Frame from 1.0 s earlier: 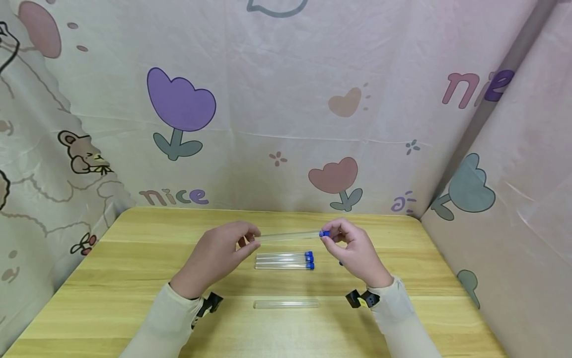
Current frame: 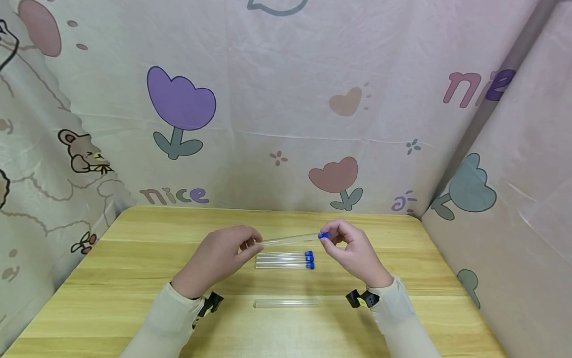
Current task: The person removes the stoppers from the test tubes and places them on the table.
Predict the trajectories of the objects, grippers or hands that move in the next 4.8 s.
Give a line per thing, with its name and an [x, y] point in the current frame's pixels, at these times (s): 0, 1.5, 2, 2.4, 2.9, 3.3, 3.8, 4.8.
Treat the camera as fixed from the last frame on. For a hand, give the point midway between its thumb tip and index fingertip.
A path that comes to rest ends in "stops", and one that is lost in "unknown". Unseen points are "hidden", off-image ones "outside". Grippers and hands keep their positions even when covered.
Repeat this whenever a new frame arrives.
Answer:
clear glass test tube: [290, 241] [287, 269] [285, 278] [287, 281] [287, 282] [287, 281] [284, 274] [284, 274]
blue stopper: [324, 236] [332, 232] [335, 233] [336, 239] [339, 248] [341, 249] [341, 251] [338, 254]
left hand: [255, 250] [257, 279] [257, 285] [258, 285] [259, 286] [259, 284] [260, 276] [252, 269]
right hand: [316, 240] [326, 236] [328, 237] [328, 243] [331, 252] [333, 254] [334, 257] [337, 237]

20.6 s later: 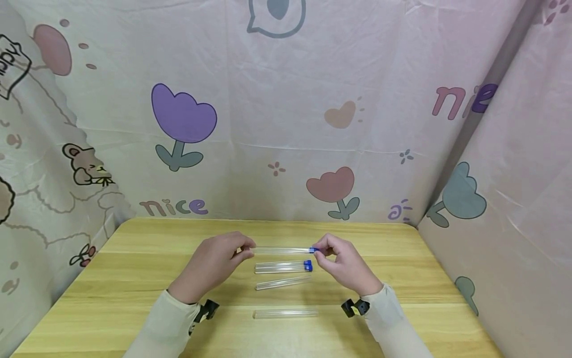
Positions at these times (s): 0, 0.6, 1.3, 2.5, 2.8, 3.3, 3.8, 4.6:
blue stopper: [314, 250] [315, 252] [315, 255] [316, 264] [317, 258] [318, 252] stops
right hand: [309, 256] [310, 258] [310, 261] [313, 269] [313, 265] [313, 259] stops

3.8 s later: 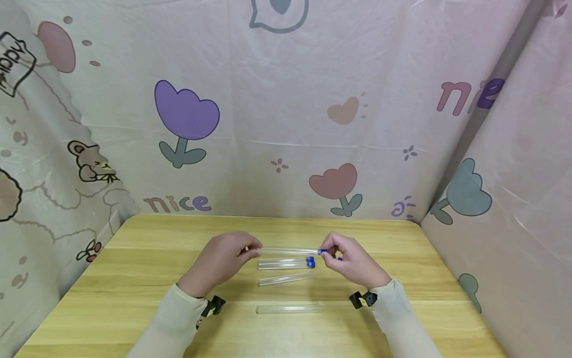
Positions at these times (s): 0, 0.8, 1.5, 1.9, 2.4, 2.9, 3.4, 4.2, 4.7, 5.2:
clear glass test tube: [290, 251] [289, 249] [290, 248] [289, 248] [290, 250] [289, 251] [286, 258] [287, 293] [286, 286] [286, 286]
left hand: [254, 255] [253, 254] [254, 253] [253, 253] [253, 253] [253, 253] [253, 259] [255, 293] stops

